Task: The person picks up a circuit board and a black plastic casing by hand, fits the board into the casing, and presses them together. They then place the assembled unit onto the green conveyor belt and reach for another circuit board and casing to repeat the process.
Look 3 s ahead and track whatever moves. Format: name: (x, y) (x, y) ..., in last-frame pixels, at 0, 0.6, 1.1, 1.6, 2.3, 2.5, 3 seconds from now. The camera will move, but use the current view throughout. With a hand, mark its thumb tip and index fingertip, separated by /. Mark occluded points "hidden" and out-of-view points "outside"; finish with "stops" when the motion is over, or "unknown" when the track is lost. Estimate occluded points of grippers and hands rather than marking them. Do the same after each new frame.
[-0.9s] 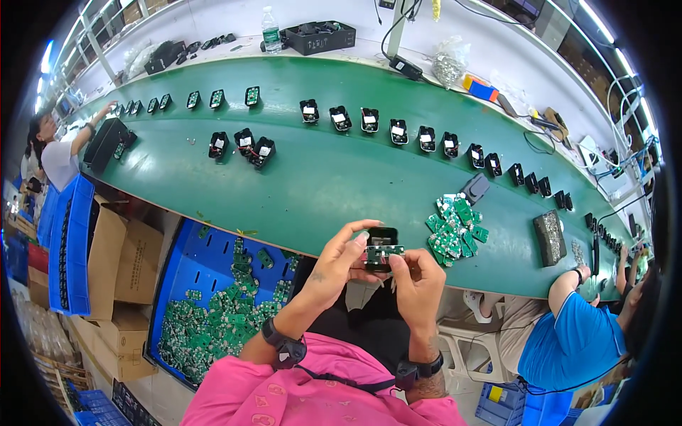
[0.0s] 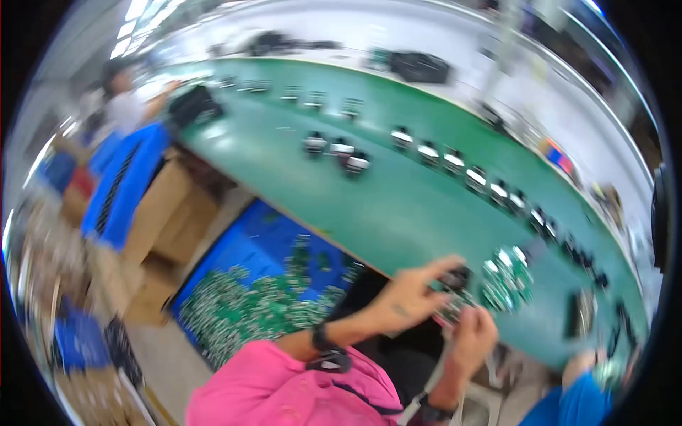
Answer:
black plastic casing: (454, 280) (467, 309) (454, 305) (448, 302) (449, 293) (450, 290) (458, 304)
green circuit board: (452, 307) (473, 309) (450, 311) (447, 303) (450, 291) (449, 288) (457, 301)
left hand: (442, 298)/(453, 257) (457, 311)/(474, 283) (434, 311)/(457, 283) (439, 308)/(454, 283) (441, 294)/(446, 275) (441, 289)/(447, 267) (442, 302)/(459, 277)
right hand: (470, 305)/(461, 315) (476, 309)/(465, 316) (457, 318)/(454, 324) (456, 313)/(458, 313) (452, 297)/(457, 281) (453, 294)/(454, 281) (450, 309)/(459, 280)

